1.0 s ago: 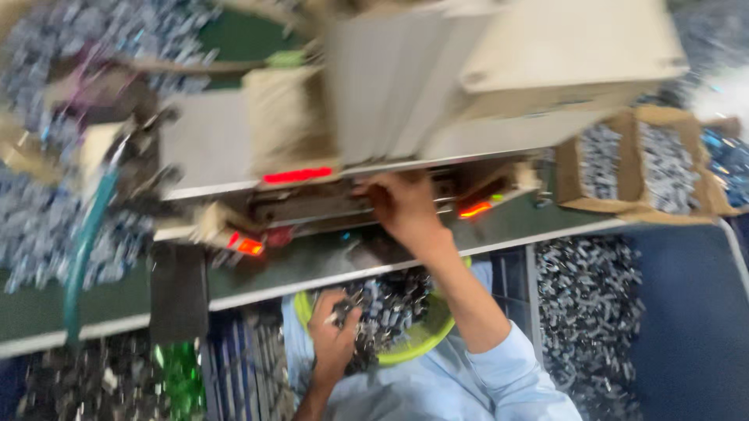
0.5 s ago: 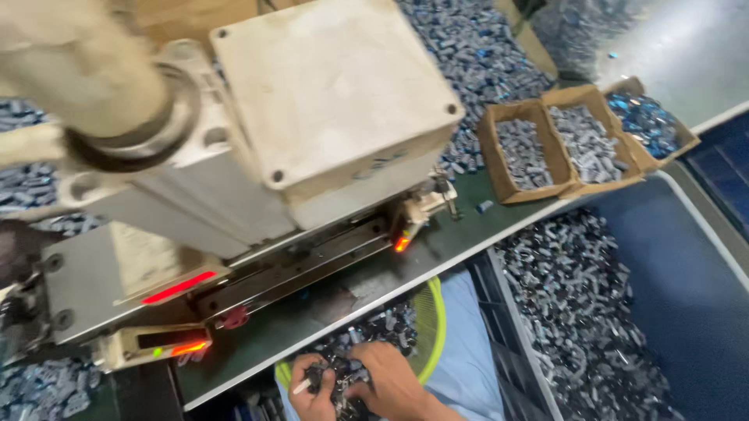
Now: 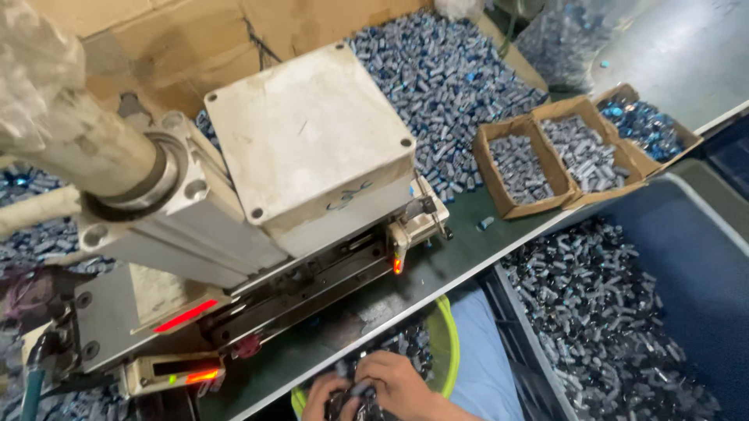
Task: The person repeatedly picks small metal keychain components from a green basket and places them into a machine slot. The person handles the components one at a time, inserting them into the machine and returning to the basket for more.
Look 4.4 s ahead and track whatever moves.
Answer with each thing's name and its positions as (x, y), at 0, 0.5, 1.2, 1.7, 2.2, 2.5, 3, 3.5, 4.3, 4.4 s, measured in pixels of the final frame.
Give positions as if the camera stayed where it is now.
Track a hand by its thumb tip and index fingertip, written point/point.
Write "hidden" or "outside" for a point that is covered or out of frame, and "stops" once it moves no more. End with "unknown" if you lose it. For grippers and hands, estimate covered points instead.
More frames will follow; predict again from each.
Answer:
bunch of dark metal clips: (335, 401) (335, 404) (346, 403) (347, 400) (349, 406) (350, 405) (359, 413) (329, 404) (328, 419) (330, 417)
small gray-blue component: hidden (362, 374) (411, 329) (316, 261) (316, 264) hidden hidden hidden hidden hidden
small gray-blue component: hidden hidden hidden hidden (363, 379) (367, 380) (370, 381) (312, 262) hidden hidden
left hand: (368, 386)/(352, 366) (366, 382)/(344, 365) (357, 397)/(350, 379) (358, 389)/(353, 378) (359, 397)/(356, 386) (360, 399)/(356, 387) (364, 399)/(357, 392) (338, 388)/(327, 386) (340, 399)/(327, 395) (340, 401)/(327, 398)
right hand: (369, 382)/(360, 379) (360, 384)/(362, 368) (397, 344)/(405, 319) (338, 262)/(326, 261) (358, 362)/(349, 357) (367, 386)/(360, 364) (375, 367)/(372, 358) (329, 250)/(317, 255) (395, 391)/(381, 373) (389, 393)/(368, 379)

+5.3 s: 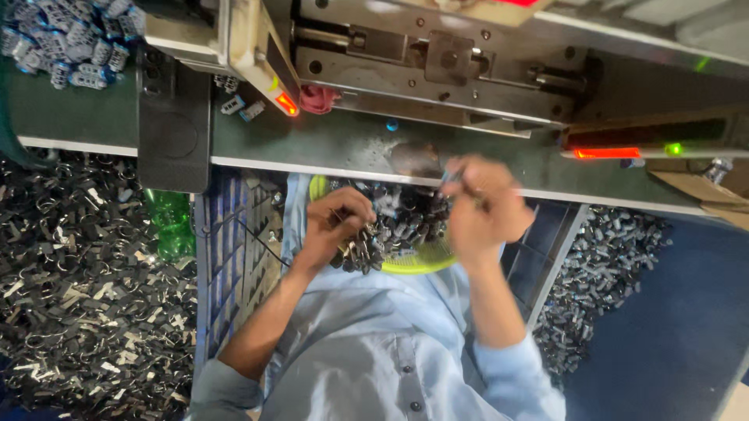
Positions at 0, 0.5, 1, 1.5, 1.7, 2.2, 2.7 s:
bunch of dark metal clips: (346, 222) (343, 221) (341, 216) (341, 220) (346, 234) (355, 232) (360, 235)
small gray-blue component: (451, 178) (462, 56) hidden hidden hidden hidden hidden
small gray-blue component: hidden hidden hidden (399, 209) (478, 134) hidden hidden
left hand: (363, 218)/(363, 217) (347, 206)/(349, 219) (360, 221)/(353, 208) (362, 224)/(359, 217) (359, 250)/(351, 239) (351, 250)/(367, 231) (361, 241)/(364, 229)
right hand: (465, 172)/(472, 171) (488, 88)/(471, 79) (382, 220)/(377, 206) (409, 204)/(420, 202) (472, 135)/(503, 136) (488, 91)/(475, 95) (384, 233)/(383, 223)

